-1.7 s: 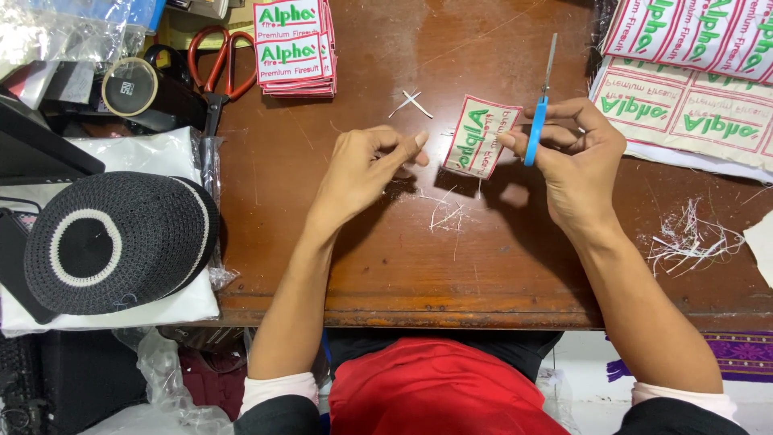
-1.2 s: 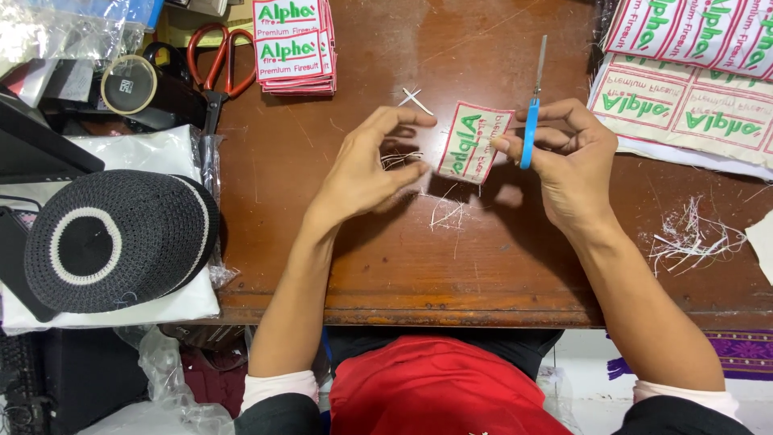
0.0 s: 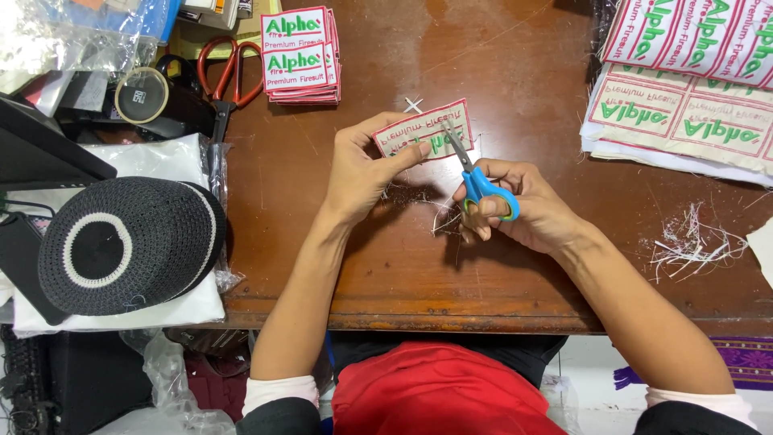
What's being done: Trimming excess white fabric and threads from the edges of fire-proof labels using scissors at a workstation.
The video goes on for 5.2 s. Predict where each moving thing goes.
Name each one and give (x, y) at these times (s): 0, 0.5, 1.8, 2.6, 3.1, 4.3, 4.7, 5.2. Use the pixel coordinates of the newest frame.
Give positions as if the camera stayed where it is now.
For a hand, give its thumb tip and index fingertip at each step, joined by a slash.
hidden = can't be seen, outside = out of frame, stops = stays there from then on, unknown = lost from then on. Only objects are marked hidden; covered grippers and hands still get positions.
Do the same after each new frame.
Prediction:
blue-handled scissors: (472, 176) (470, 174) (456, 192) (459, 182) (459, 180) (562, 103) (517, 128) (511, 131)
single Alpha fabric label: (424, 135) (429, 139) (424, 127) (443, 126) (448, 126) (482, 124) (448, 162) (461, 175)
left hand: (432, 153)/(424, 120) (444, 149)/(439, 123) (419, 119)/(424, 117) (428, 119)/(436, 122) (430, 121)/(437, 125) (414, 183)/(421, 156) (450, 172)/(450, 122) (462, 170)/(460, 131)
right hand: (472, 210)/(465, 196) (459, 210)/(464, 183) (449, 234)/(453, 206) (457, 204)/(447, 203) (456, 206)/(447, 199) (514, 122)/(552, 108) (478, 158)/(509, 132) (477, 160)/(500, 136)

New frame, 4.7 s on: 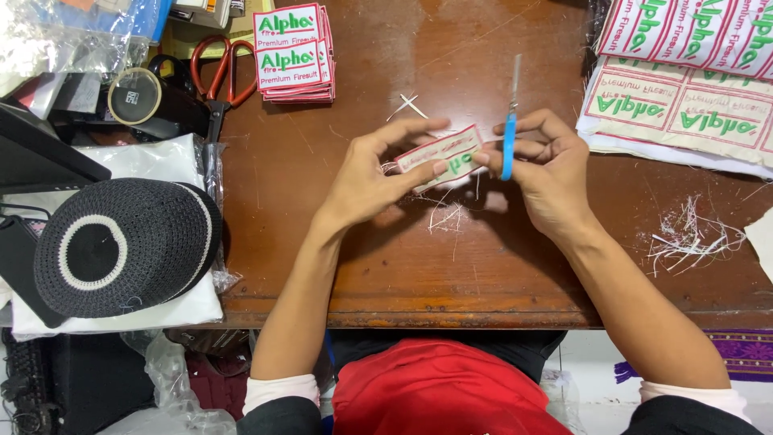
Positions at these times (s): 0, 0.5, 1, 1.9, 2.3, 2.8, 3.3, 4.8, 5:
blue-handled scissors: (511, 123) (505, 125) (509, 126) (518, 124) (504, 136) (499, 138) (497, 138) (470, 182) (470, 181)
single Alpha fabric label: (442, 158) (456, 171) (462, 178) (486, 177) (493, 186) (492, 189) (494, 187) (473, 138) (473, 137)
left hand: (444, 169)/(443, 118) (456, 166)/(454, 127) (454, 162)/(453, 143) (461, 161)/(453, 132) (462, 171)/(466, 162) (459, 173)/(458, 169) (460, 170)/(457, 168) (437, 157)/(430, 146) (437, 157)/(431, 146)
right hand: (472, 153)/(503, 127) (472, 156)/(494, 131) (474, 152)/(499, 130) (473, 158)/(502, 134) (469, 164)/(494, 142) (470, 169)/(491, 146) (470, 167)/(494, 144) (461, 219)/(467, 206) (462, 216)/(465, 205)

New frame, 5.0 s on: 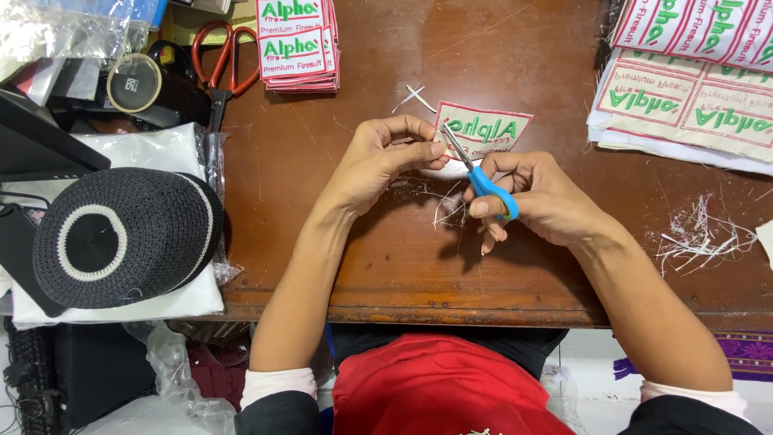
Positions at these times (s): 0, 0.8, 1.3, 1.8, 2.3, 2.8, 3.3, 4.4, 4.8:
blue-handled scissors: (478, 176) (490, 168) (515, 126) (525, 124) (527, 125) (514, 136) (534, 116) (488, 174) (484, 175)
single Alpha fabric label: (482, 132) (475, 123) (488, 174) (494, 158) (495, 150) (490, 154) (484, 160) (466, 162) (464, 161)
left hand: (445, 151)/(438, 140) (438, 135)/(432, 119) (456, 159)/(461, 152) (428, 109)/(439, 113) (446, 137)/(446, 139) (453, 145)/(461, 139) (466, 150)/(463, 149) (449, 138)/(449, 134) (447, 136)/(447, 132)
right hand: (469, 212)/(473, 202) (470, 205)/(478, 188) (484, 166)/(517, 142) (492, 140)/(528, 121) (497, 138)/(535, 121) (497, 152)/(524, 131) (491, 141)/(522, 128) (479, 215)/(482, 198) (478, 218)/(483, 194)

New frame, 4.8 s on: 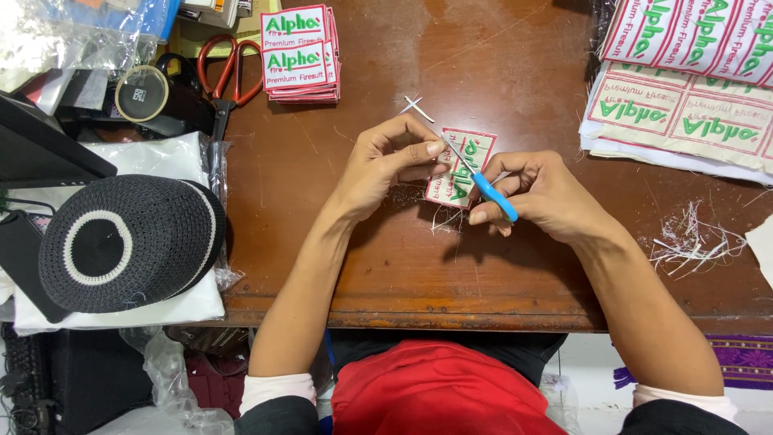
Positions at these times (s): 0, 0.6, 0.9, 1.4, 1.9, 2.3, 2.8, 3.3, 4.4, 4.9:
blue-handled scissors: (479, 181) (523, 126) (523, 127) (510, 140) (510, 140) (507, 146) (510, 142) (539, 120) (512, 133) (501, 141)
single Alpha fabric label: (460, 168) (478, 157) (480, 155) (463, 181) (466, 177) (469, 179) (469, 177) (484, 155) (461, 180) (458, 182)
left hand: (443, 144)/(443, 140) (438, 143)/(440, 151) (422, 192)/(422, 145) (463, 159)/(461, 120) (466, 160)/(467, 150) (467, 159)/(471, 155) (461, 152)/(460, 151) (438, 154)/(439, 150) (457, 164)/(455, 139) (442, 128)/(453, 143)
right hand: (474, 223)/(479, 200) (486, 149)/(520, 128) (488, 147)/(522, 126) (476, 157)/(503, 135) (479, 159)/(509, 142) (480, 163)/(510, 140) (481, 161)/(513, 140) (500, 138)/(539, 124) (476, 165)/(503, 143) (465, 175)/(489, 155)

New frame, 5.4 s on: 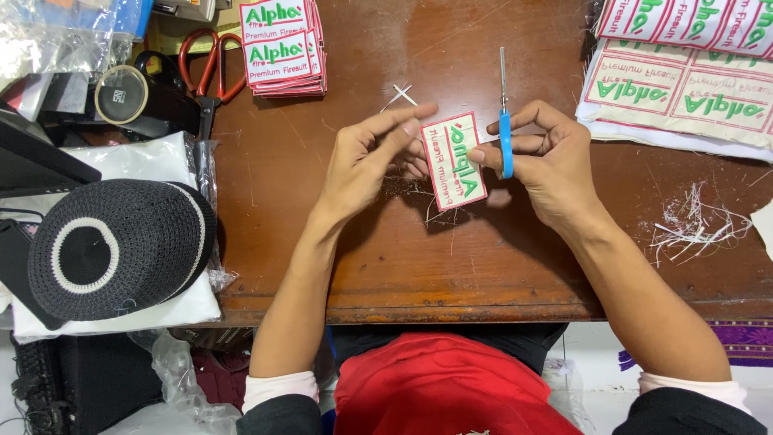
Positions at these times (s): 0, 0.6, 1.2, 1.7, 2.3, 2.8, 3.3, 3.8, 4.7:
blue-handled scissors: (505, 120) (502, 122) (514, 114) (467, 154) (464, 155) (464, 154) (465, 154) (482, 151) (476, 150)
single Alpha fabric label: (454, 162) (452, 160) (437, 162) (404, 165) (403, 167) (404, 166) (405, 166) (405, 164) (431, 182)
left hand: (412, 127)/(429, 110) (450, 161)/(449, 151) (433, 133)/(437, 125) (414, 133)/(424, 126) (414, 133)/(424, 128) (415, 132)/(424, 124) (415, 131)/(424, 124) (412, 127)/(424, 120) (452, 157)/(450, 142)
right hand: (465, 154)/(492, 132) (465, 155)/(495, 131) (474, 147)/(509, 121) (479, 173)/(477, 143) (476, 173)/(471, 146) (476, 174)/(472, 149) (478, 171)/(473, 150) (457, 191)/(466, 162) (447, 184)/(468, 150)

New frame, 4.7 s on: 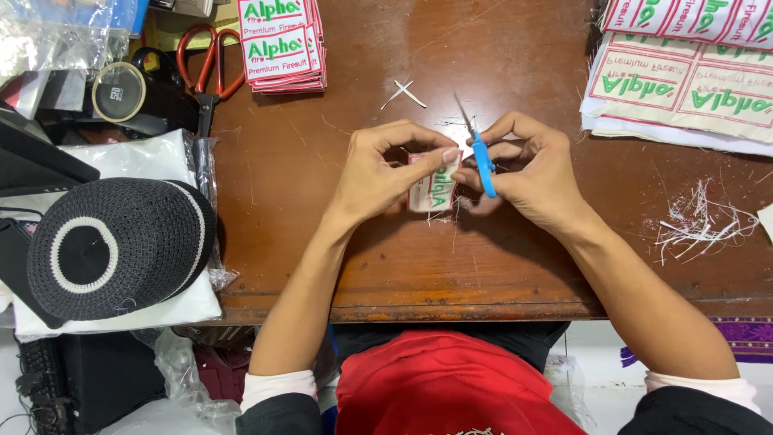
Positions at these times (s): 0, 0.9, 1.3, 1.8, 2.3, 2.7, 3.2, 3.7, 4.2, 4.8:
blue-handled scissors: (478, 147) (479, 146) (496, 130) (479, 155) (463, 166) (463, 165) (467, 163) (465, 160) (502, 126) (520, 109)
single Alpha fabric label: (432, 180) (435, 182) (443, 167) (397, 146) (393, 147) (398, 149) (394, 148) (402, 154) (429, 183) (421, 176)
left hand: (454, 155)/(452, 140) (417, 116)/(426, 109) (453, 168)/(432, 157) (418, 148)/(390, 147) (417, 134)/(408, 95) (420, 134)/(413, 96) (417, 131)/(411, 96) (425, 139)/(422, 104) (451, 174)/(452, 148) (443, 166)/(439, 144)
right hand: (448, 182)/(470, 148) (449, 185)/(469, 150) (463, 162)/(485, 130) (462, 197)/(472, 158) (446, 216)/(456, 174) (445, 209)/(456, 174) (444, 206)/(455, 173) (449, 199)/(458, 169) (464, 155)/(498, 129) (473, 137)/(509, 112)

